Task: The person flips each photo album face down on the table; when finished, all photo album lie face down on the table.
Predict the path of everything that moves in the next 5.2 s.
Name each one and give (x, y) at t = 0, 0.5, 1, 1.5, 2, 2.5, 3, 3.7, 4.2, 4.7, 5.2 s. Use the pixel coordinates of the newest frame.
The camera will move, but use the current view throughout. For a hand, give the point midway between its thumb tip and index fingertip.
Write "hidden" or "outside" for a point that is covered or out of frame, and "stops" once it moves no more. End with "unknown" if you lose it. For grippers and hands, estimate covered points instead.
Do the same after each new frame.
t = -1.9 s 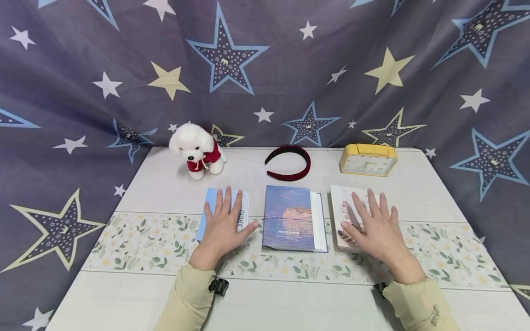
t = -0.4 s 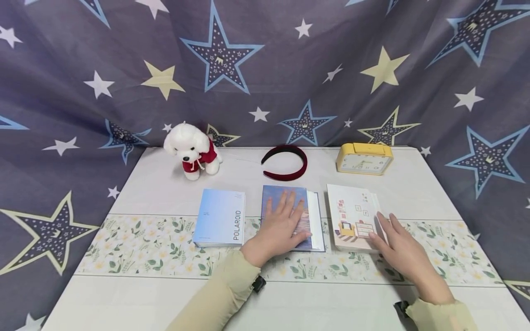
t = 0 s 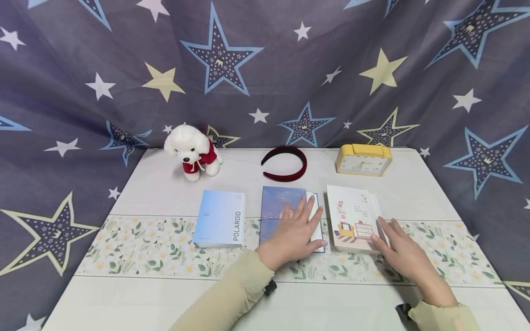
white illustrated photo album: (354, 218) (354, 218) (354, 218) (354, 218) (354, 218) (353, 219) (354, 219) (357, 219) (367, 217) (362, 214) (351, 211)
right hand: (369, 226) (366, 227) (382, 220) (389, 220) (389, 221) (387, 219) (394, 221) (391, 219) (390, 214) (378, 212) (364, 214)

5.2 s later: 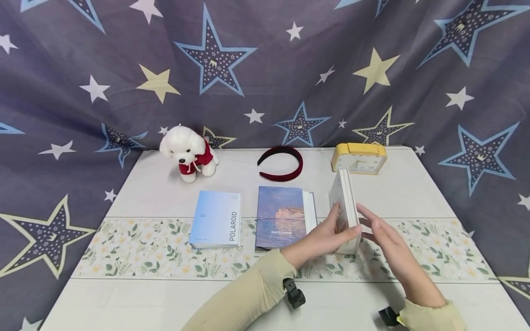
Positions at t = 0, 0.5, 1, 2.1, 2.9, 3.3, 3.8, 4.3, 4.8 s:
white illustrated photo album: (345, 210) (346, 211) (351, 211) (357, 214) (358, 216) (356, 217) (351, 218) stops
left hand: (344, 209) (345, 212) (336, 208) (341, 224) (333, 229) (342, 237) (334, 236) (319, 227) (298, 223)
right hand: (359, 212) (348, 220) (353, 220) (367, 223) (367, 226) (367, 227) (361, 230) (345, 225) (324, 225)

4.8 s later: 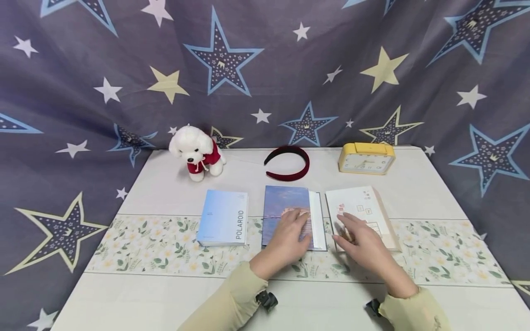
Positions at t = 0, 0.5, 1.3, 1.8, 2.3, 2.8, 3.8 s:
left hand: (304, 223) (288, 224) (284, 224) unknown
right hand: (330, 225) (312, 227) (306, 225) (314, 219) (321, 215) stops

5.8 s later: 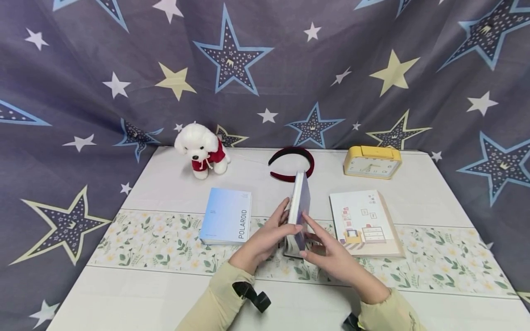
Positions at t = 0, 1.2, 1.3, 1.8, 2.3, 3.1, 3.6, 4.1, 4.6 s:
left hand: (288, 209) (276, 211) (275, 212) (275, 214) (278, 218) (276, 225) (268, 218) (239, 209) (220, 213)
right hand: (297, 231) (311, 227) (312, 227) (311, 227) (312, 228) (310, 232) (303, 228) (281, 227) (263, 225)

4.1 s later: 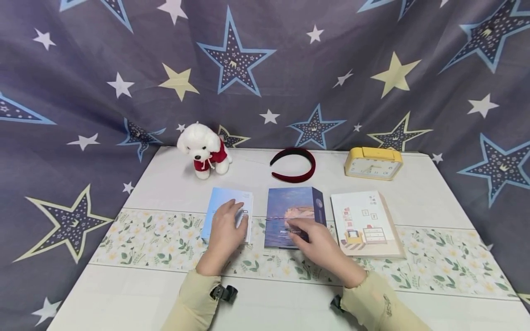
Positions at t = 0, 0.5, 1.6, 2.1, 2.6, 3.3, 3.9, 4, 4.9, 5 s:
left hand: (240, 209) (221, 213) stops
right hand: (282, 227) (264, 225) (241, 229) (241, 228) (244, 229) (251, 221) (253, 220) (253, 219) stops

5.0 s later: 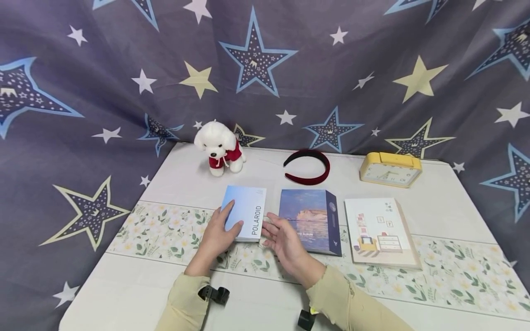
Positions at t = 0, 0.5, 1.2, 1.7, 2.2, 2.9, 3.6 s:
light blue Polaroid photo album: (243, 213) (246, 212) (255, 213) (254, 213) (252, 213) (249, 213) (248, 216)
left hand: (232, 210) (237, 211) (245, 206) (249, 206) (240, 207) (224, 206) (233, 218)
right hand: (265, 215) (265, 216) (261, 214) (252, 221) (249, 228) (256, 226) (255, 225)

